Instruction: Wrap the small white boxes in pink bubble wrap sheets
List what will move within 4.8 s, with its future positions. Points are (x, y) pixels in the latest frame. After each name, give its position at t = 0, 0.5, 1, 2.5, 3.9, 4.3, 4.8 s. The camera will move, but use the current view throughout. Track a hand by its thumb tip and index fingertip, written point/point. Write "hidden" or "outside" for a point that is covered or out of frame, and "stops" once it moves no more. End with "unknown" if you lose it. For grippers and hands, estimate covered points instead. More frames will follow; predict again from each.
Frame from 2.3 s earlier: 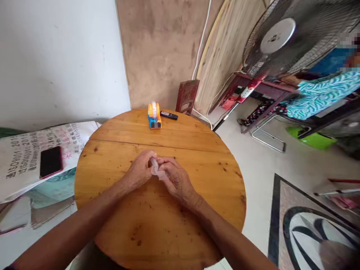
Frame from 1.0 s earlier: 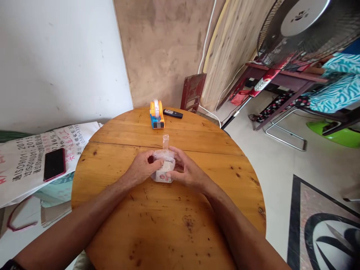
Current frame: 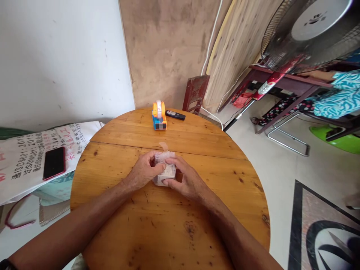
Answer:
small white box with red logo: (166, 173) (165, 172) (166, 173) (172, 183) (168, 177) (167, 176) (165, 175)
pink bubble wrap sheet: (165, 168) (165, 168) (165, 170) (172, 179) (168, 177) (167, 177) (165, 176)
left hand: (167, 166)/(166, 158) (166, 166)/(165, 160) (166, 166)/(164, 163) (169, 185)/(175, 165) (167, 168)/(170, 170) stops
right hand: (165, 180)/(164, 162) (165, 181)/(164, 163) (165, 179)/(169, 160) (182, 163)/(179, 163) (173, 170)/(167, 172) (174, 170)/(166, 171) (172, 173)/(167, 176)

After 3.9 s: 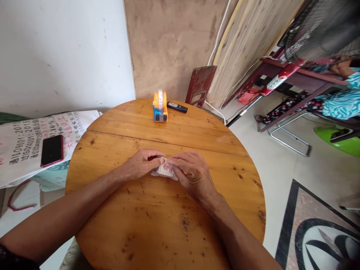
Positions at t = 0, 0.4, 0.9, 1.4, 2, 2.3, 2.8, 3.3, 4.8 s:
left hand: (165, 160)/(168, 162) (165, 160)/(169, 161) (165, 158)/(169, 160) (165, 158)/(168, 160) (165, 158)/(168, 161) (165, 158)/(169, 160) (165, 159)/(169, 159) (165, 159)/(170, 161) (158, 151)/(160, 148)
right hand: (172, 163)/(164, 164) (172, 163)/(163, 163) (170, 165)/(165, 169) (180, 163)/(173, 159) (174, 168)/(168, 158) (170, 161)/(167, 161) (170, 163)/(166, 166) (172, 163)/(168, 168) (173, 174)/(171, 160)

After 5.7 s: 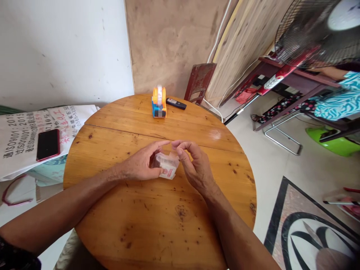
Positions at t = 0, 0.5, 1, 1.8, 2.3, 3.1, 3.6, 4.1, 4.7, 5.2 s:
small white box with red logo: (167, 170) (167, 175) (165, 177) (162, 181) (162, 168) (165, 166) stops
pink bubble wrap sheet: (167, 164) (168, 167) (167, 165) (168, 171) (170, 155) (167, 158) (167, 155) (167, 154) (167, 156) (164, 165)
left hand: (164, 171)/(171, 143) (166, 183)/(176, 147) (163, 165)/(169, 149) (158, 152)/(167, 141) (157, 144)/(156, 135) (143, 145)/(147, 143) (155, 144)/(154, 146) (154, 143)/(153, 133) (154, 147)/(159, 141) (151, 156)/(156, 149)
right hand: (180, 149)/(178, 153) (192, 136)/(190, 143) (191, 140)/(190, 150) (177, 146)/(178, 159) (189, 139)/(188, 146) (193, 142)/(191, 139) (189, 140)/(191, 138) (187, 143)/(182, 141) (190, 146)/(181, 161) (171, 170)/(172, 160)

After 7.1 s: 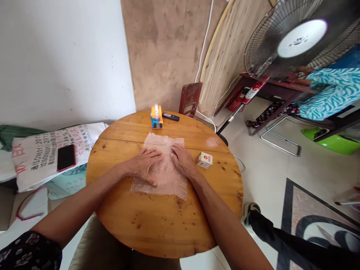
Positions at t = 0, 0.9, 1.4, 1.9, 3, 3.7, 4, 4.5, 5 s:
small white box with red logo: (205, 160) (205, 160) (205, 160) (196, 151) (167, 164) (165, 164) stops
left hand: (154, 187)/(163, 158) (161, 185)/(163, 167) (161, 186)/(162, 168) (161, 186)/(163, 168) (155, 185)/(163, 156) (153, 176)/(156, 152) (152, 177)/(156, 153) (154, 171)/(158, 152) (157, 169)/(163, 158)
right hand: (172, 154)/(169, 148) (175, 155)/(169, 150) (192, 158)/(191, 142) (190, 157)/(193, 142) (169, 170)/(168, 165) (169, 171)/(167, 161) (166, 172)/(164, 161) (168, 172)/(164, 159) (168, 198)/(167, 191)

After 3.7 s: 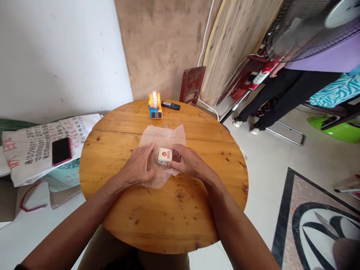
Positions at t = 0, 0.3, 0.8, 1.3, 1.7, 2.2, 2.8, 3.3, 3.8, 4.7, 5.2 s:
small white box with red logo: (165, 156) (162, 156) (162, 156) (162, 157) (163, 155) (162, 156) (162, 158) (161, 160) (161, 160) (161, 162) (157, 161)
pink bubble wrap sheet: (162, 154) (161, 155) (161, 155) (162, 156) (163, 148) (163, 146) (165, 149) (164, 151) (162, 152) (160, 152) (158, 149)
left hand: (152, 169)/(155, 143) (151, 170)/(156, 144) (153, 164)/(157, 143) (157, 161)/(162, 149) (156, 158)/(160, 148) (155, 157)/(155, 150) (156, 156)/(151, 156) (157, 155)/(152, 157) (158, 154)/(152, 157) (158, 156)/(154, 155) (158, 155)/(154, 154)
right hand: (170, 163)/(167, 153) (166, 164)/(164, 153) (169, 164)/(165, 150) (169, 192)/(167, 184) (172, 165)/(168, 168) (164, 167)/(165, 151) (167, 154)/(169, 155) (167, 155)/(169, 158) (168, 155)/(170, 158) (168, 156)/(163, 156) (161, 163)/(157, 163)

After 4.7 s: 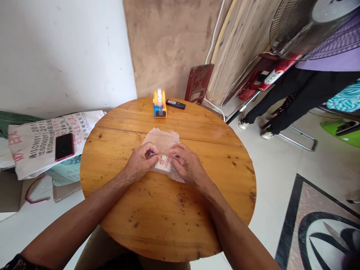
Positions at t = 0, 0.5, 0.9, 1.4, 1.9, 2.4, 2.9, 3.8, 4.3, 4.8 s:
pink bubble wrap sheet: (163, 153) (161, 149) (163, 148) (163, 151) (166, 150) (167, 150) (173, 149) (175, 154) stops
left hand: (160, 157)/(156, 156) (160, 155)/(157, 154) (160, 154)/(157, 155) (152, 158)/(149, 145) (147, 156)/(142, 145) (148, 160)/(142, 159) (161, 161)/(156, 158) (160, 166)/(166, 166) stops
right hand: (171, 157)/(166, 157) (163, 164)/(159, 164) (163, 165)/(159, 165) (162, 165)/(158, 164) (160, 169)/(156, 163) (159, 167)/(157, 164) (160, 169)/(159, 158) (173, 162)/(172, 143) (172, 135)/(172, 123) (195, 158)/(198, 156)

